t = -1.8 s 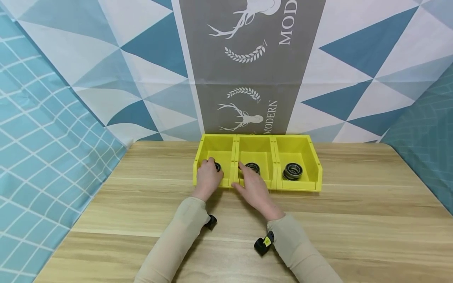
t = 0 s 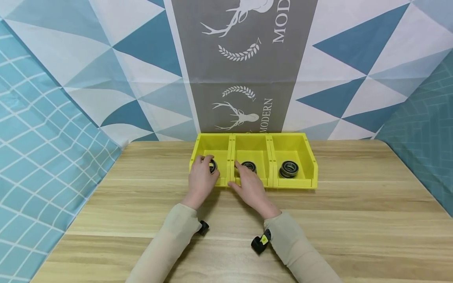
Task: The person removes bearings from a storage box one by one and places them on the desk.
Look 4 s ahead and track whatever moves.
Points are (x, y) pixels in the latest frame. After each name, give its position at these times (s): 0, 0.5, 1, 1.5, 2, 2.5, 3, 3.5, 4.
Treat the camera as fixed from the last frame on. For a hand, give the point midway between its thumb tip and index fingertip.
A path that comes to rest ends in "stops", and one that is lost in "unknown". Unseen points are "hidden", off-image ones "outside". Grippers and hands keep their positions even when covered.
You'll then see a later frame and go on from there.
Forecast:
black and silver ring bearing: (210, 166) (210, 167) (211, 171) (209, 176) (204, 185) (199, 193) (193, 197) (191, 202) (191, 203)
left hand: (210, 164) (211, 165) (213, 170) (210, 177) (206, 185) (200, 194) (195, 200) (194, 204) (191, 207)

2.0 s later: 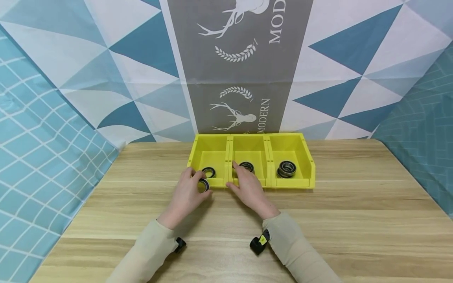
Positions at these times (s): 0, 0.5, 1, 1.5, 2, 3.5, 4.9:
black and silver ring bearing: (202, 186) (197, 194) (191, 198) (189, 203) (189, 204) (186, 208) (186, 209)
left hand: (204, 186) (198, 195) (193, 201) (192, 205) (190, 208) (184, 212) (186, 213)

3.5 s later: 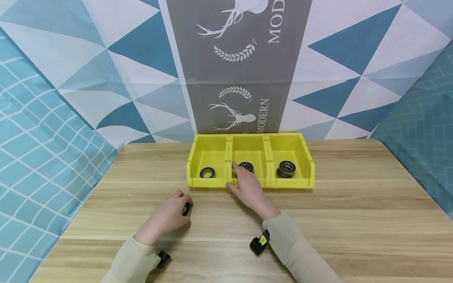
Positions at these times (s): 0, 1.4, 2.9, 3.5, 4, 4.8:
left hand: (184, 213) (185, 214) (211, 170) (214, 168) (211, 171) (210, 171)

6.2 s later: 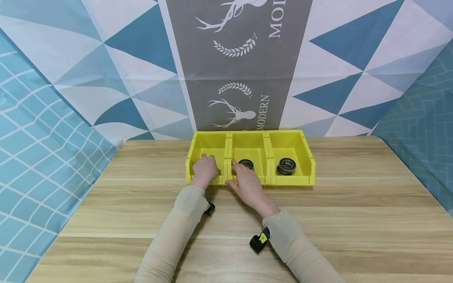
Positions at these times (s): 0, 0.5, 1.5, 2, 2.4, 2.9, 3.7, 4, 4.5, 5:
black and silver ring bearing: hidden hidden hidden (212, 164) (212, 163) (211, 162) (211, 165) (211, 166) (212, 170) (212, 177)

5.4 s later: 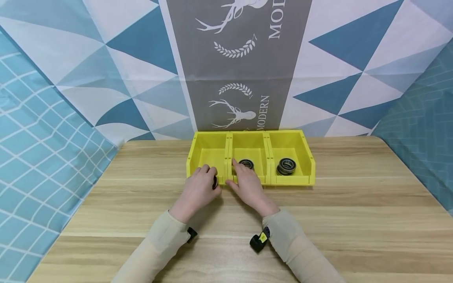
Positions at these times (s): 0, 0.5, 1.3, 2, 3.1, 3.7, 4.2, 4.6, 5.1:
black and silver ring bearing: (212, 182) (213, 186) (212, 195) (212, 203) (211, 206) (211, 206) (207, 209) stops
left hand: (211, 182) (211, 188) (212, 199) (212, 208) (212, 210) (213, 209) (216, 198) (221, 175) (222, 178)

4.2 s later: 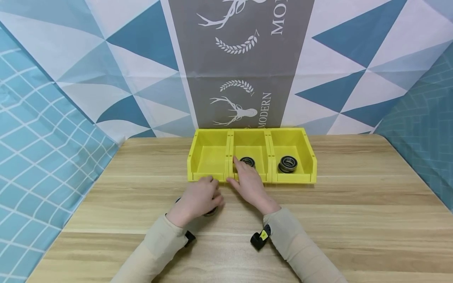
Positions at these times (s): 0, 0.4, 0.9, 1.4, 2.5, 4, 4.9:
left hand: (216, 196) (222, 173) (223, 176) (223, 176) unknown
right hand: (226, 168) (226, 168) (226, 168) (232, 164) (235, 162) stops

